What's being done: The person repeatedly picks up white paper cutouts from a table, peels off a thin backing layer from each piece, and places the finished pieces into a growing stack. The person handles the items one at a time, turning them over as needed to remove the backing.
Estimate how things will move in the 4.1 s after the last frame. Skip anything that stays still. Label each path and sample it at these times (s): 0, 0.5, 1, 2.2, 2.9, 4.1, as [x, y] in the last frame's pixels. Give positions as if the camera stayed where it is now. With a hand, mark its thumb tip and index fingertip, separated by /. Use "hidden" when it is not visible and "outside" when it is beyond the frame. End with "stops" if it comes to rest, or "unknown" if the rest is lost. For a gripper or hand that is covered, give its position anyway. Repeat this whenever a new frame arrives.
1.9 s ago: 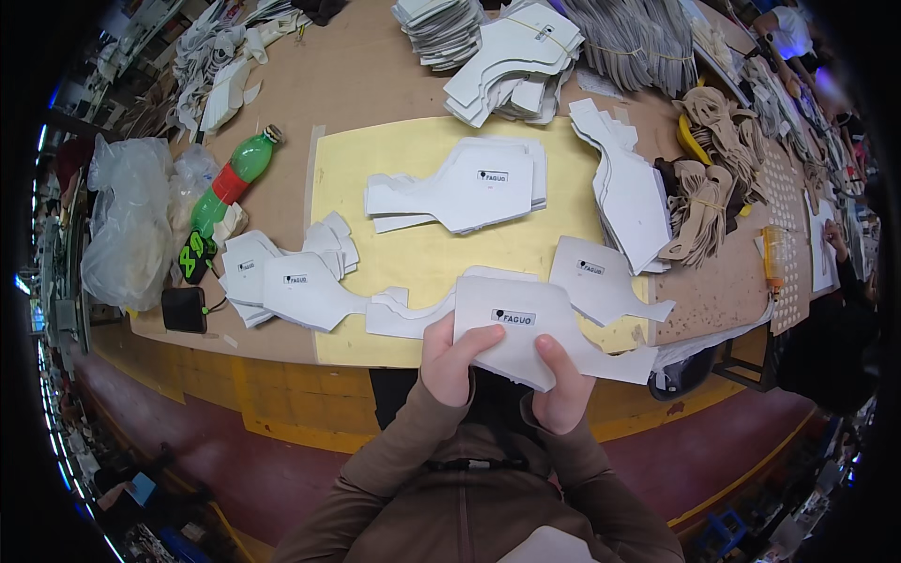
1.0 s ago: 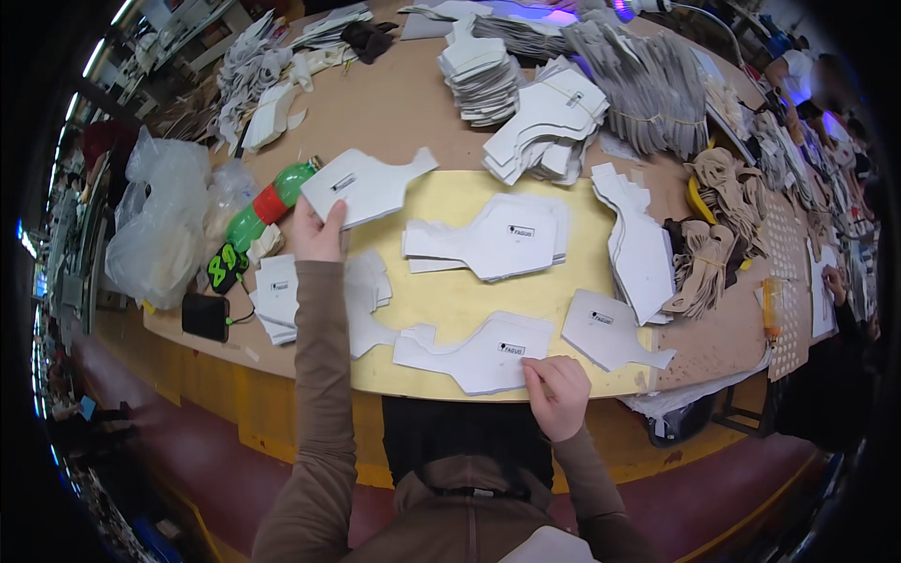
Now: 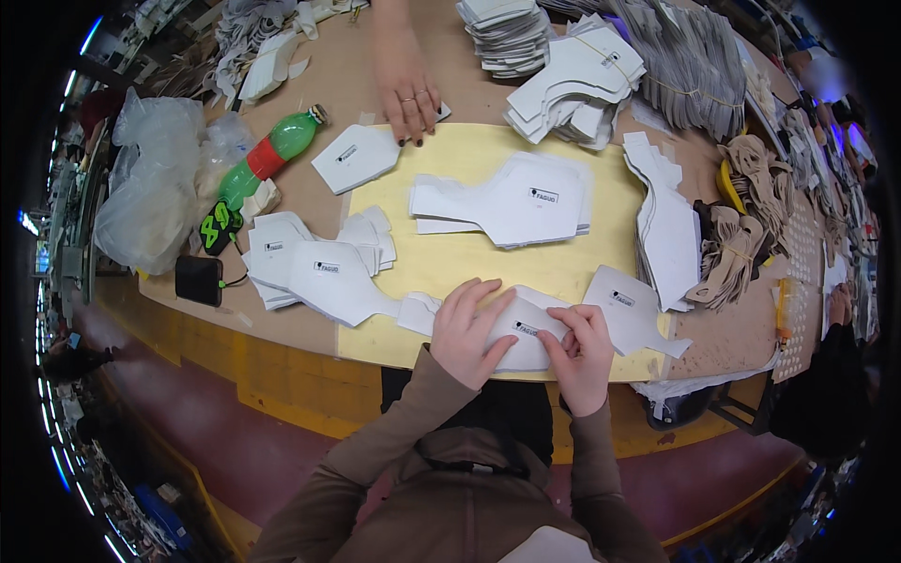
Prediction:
white cutout with FAGUO label: [518, 332] [542, 346] [552, 362] [520, 315] [529, 322] [477, 386]
left hand: [510, 341]/[507, 297] [519, 340]/[518, 303] [522, 348]/[522, 308] [512, 362]/[527, 332] [519, 347]/[515, 302] [448, 357]/[451, 337]
right hand: [545, 336]/[552, 313] [590, 327]/[591, 312] [574, 363]/[604, 308] [548, 359]/[548, 334] [553, 347]/[553, 330] [549, 337]/[571, 300]

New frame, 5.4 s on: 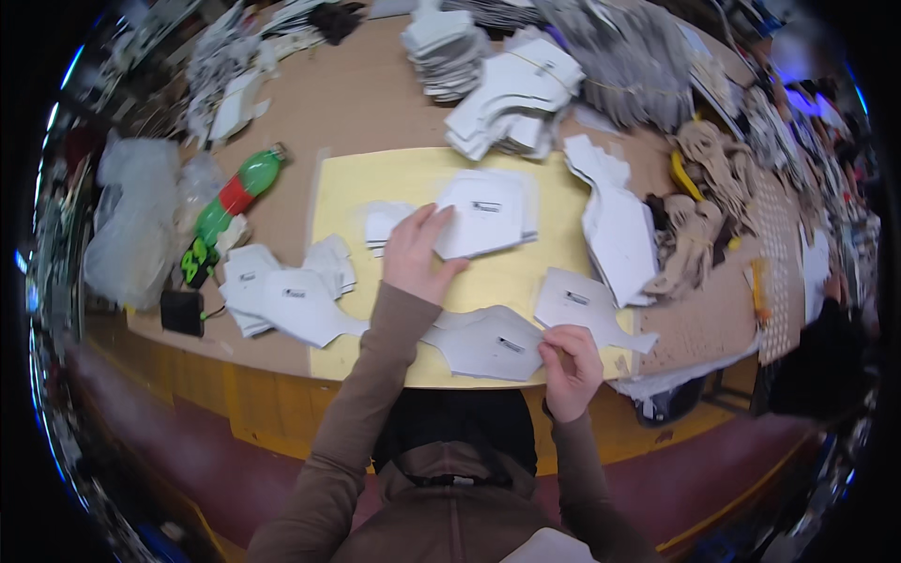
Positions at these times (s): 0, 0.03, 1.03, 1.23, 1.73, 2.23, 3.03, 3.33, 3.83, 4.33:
white cutout with FAGUO label: [493, 345] [492, 340] [482, 226] stops
white layered cutout with FAGUO label: [304, 305] [304, 305] [379, 339] [424, 356] [450, 366] [470, 377] [498, 330] [506, 329] [511, 330] [489, 325]
left hand: [462, 264]/[452, 209] [462, 263]/[451, 208] [335, 331]/[337, 307] [380, 340]/[383, 309] [415, 349]/[417, 322] [436, 354]/[442, 333] [465, 364]/[470, 340] [479, 374]/[485, 358] [482, 373]/[486, 360] [464, 362]/[467, 348]
right hand: [541, 345]/[547, 335] [543, 343]/[548, 334] [500, 319]/[498, 283] [504, 349]/[499, 331] [516, 360]/[518, 337] [495, 357]/[500, 365] [478, 379]/[490, 356] [496, 379]/[499, 368] [503, 372]/[499, 363] [482, 375]/[477, 353]

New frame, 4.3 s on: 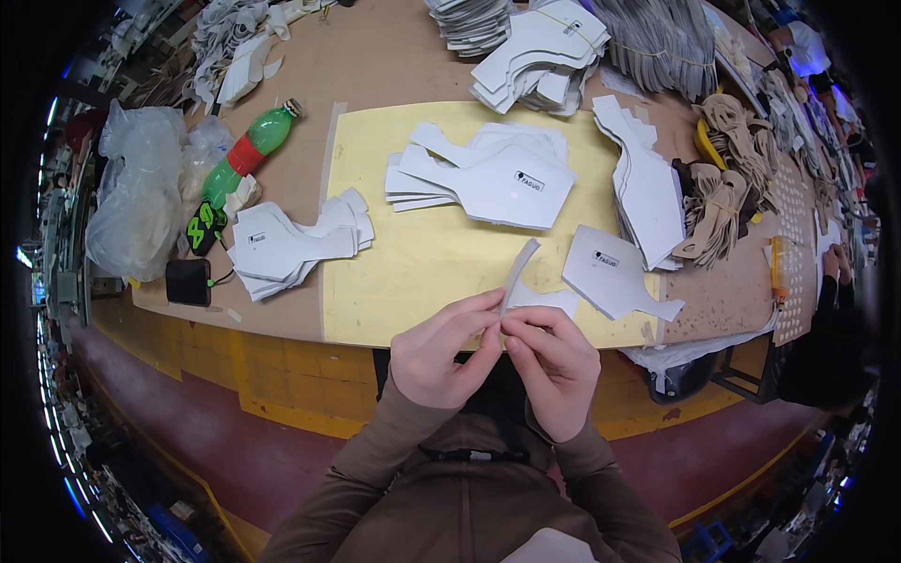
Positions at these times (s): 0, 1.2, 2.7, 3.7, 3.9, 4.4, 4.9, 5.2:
white layered cutout with FAGUO label: [520, 287] [503, 285] [500, 277] [494, 259] [498, 254] [473, 262] [476, 265] [482, 265]
left hand: [492, 327]/[496, 312] [473, 317]/[472, 310] [487, 317]/[482, 302] [478, 300]/[475, 281] [478, 302]/[476, 279] [454, 300]/[448, 291] [458, 306]/[451, 297] [459, 303]/[459, 295]
right hand: [510, 342]/[505, 318] [499, 333]/[491, 310] [499, 312]/[502, 308] [491, 293]/[495, 287] [492, 292]/[498, 286] [467, 297]/[473, 290] [470, 303]/[474, 295] [477, 302]/[481, 295]

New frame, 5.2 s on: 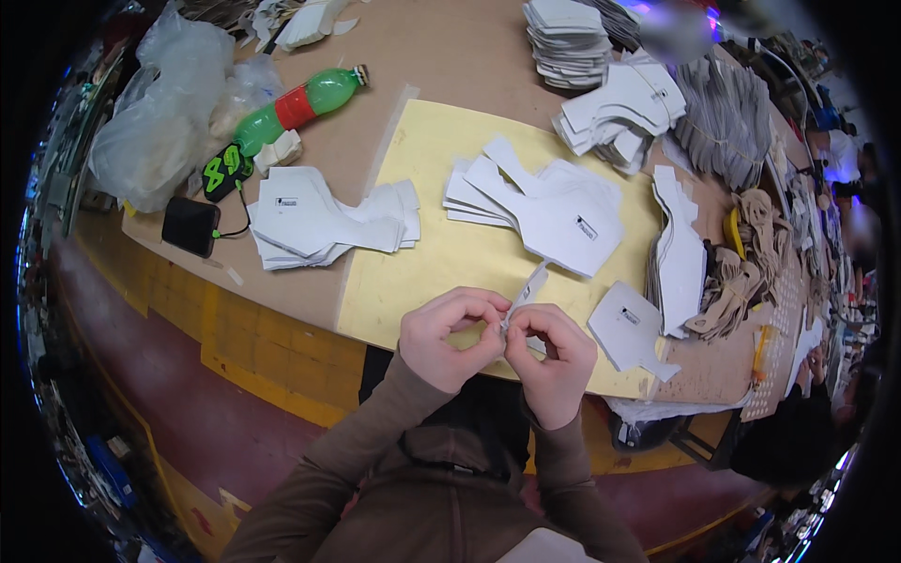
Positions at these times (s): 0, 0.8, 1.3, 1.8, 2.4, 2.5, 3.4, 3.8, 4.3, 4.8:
white layered cutout with FAGUO label: [525, 296] [518, 307] [532, 342] [541, 367] [540, 365] [542, 377] [535, 364] [551, 379] [560, 378] [540, 339]
left hand: [494, 327]/[496, 319] [488, 339]/[493, 329] [507, 348]/[495, 343] [519, 332]/[514, 342] [541, 347]/[533, 343] [529, 339]/[521, 343] [530, 360]/[526, 339] [499, 341]/[516, 338] [498, 333]/[537, 334] [482, 332]/[509, 318]
right hand: [511, 330]/[517, 324] [493, 344]/[509, 337] [528, 364]/[533, 372] [573, 360]/[568, 368] [557, 358]/[559, 357] [573, 355]/[568, 357] [550, 368]/[542, 364] [603, 391]/[571, 352] [629, 394]/[612, 348] [555, 382]/[576, 383]

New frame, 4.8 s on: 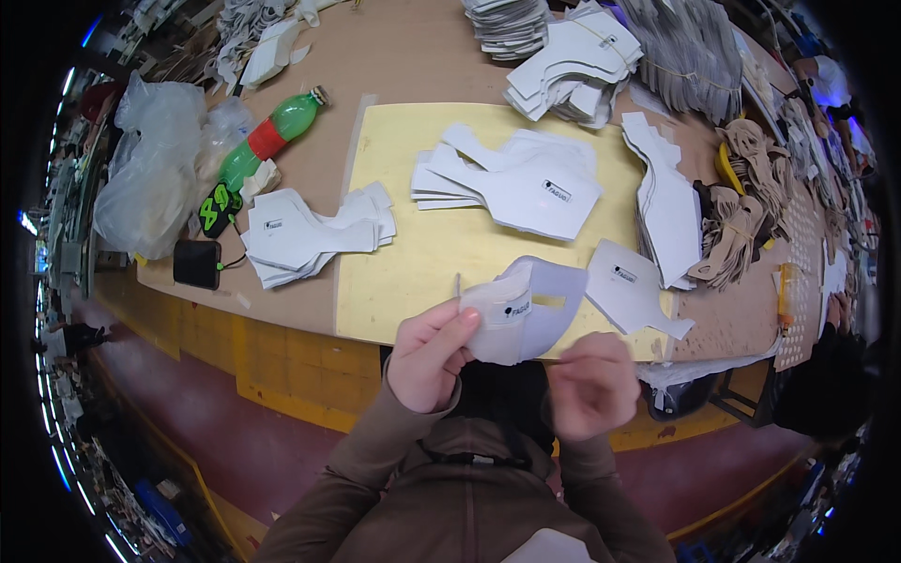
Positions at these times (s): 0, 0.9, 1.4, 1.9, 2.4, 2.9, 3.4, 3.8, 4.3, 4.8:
white layered cutout with FAGUO label: [522, 311] [516, 287] [518, 291] [518, 302] [523, 301] [536, 304] stops
left hand: [459, 312]/[488, 295] [506, 332]/[498, 302] [518, 339]/[501, 314] [504, 330]/[497, 306] [507, 326]/[512, 315] [540, 342]/[541, 331] [549, 342]/[550, 327] [546, 339]/[544, 329] [549, 343]/[549, 334] [538, 337]/[535, 328]
right hand: [546, 354]/[564, 352] [528, 333]/[536, 320] [536, 337]/[541, 325] [534, 332]/[535, 319] [538, 335]/[538, 322] [561, 342]/[569, 331] [567, 339]/[577, 333] [565, 335]/[571, 328] [576, 328]/[585, 322] [569, 327]/[577, 312]

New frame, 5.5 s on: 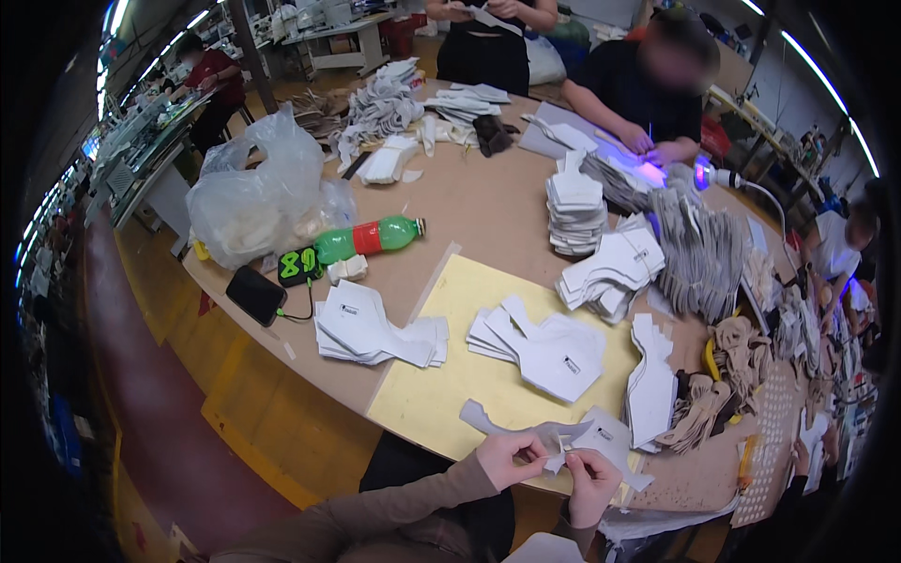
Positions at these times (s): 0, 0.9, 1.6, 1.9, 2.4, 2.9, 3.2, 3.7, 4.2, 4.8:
white layered cutout with FAGUO label: [553, 441] [548, 425] [547, 433] [554, 432] [530, 461] [529, 449] [521, 456] [519, 461] [512, 465] [506, 459]
left hand: [543, 464]/[541, 459] [548, 455]/[541, 457] [544, 457]/[540, 457] [542, 459]/[534, 460] [515, 471]/[510, 474] [522, 448]/[500, 451] [504, 448]/[488, 454] [495, 446]/[498, 446] [484, 445]/[493, 450] [491, 465]/[496, 428]
right hand: [566, 458]/[568, 457] [565, 443]/[566, 442] [552, 448]/[558, 435] [565, 443]/[563, 438] [553, 457]/[547, 455] [551, 449]/[545, 447] [548, 450]/[541, 451] [552, 455]/[545, 455] stops

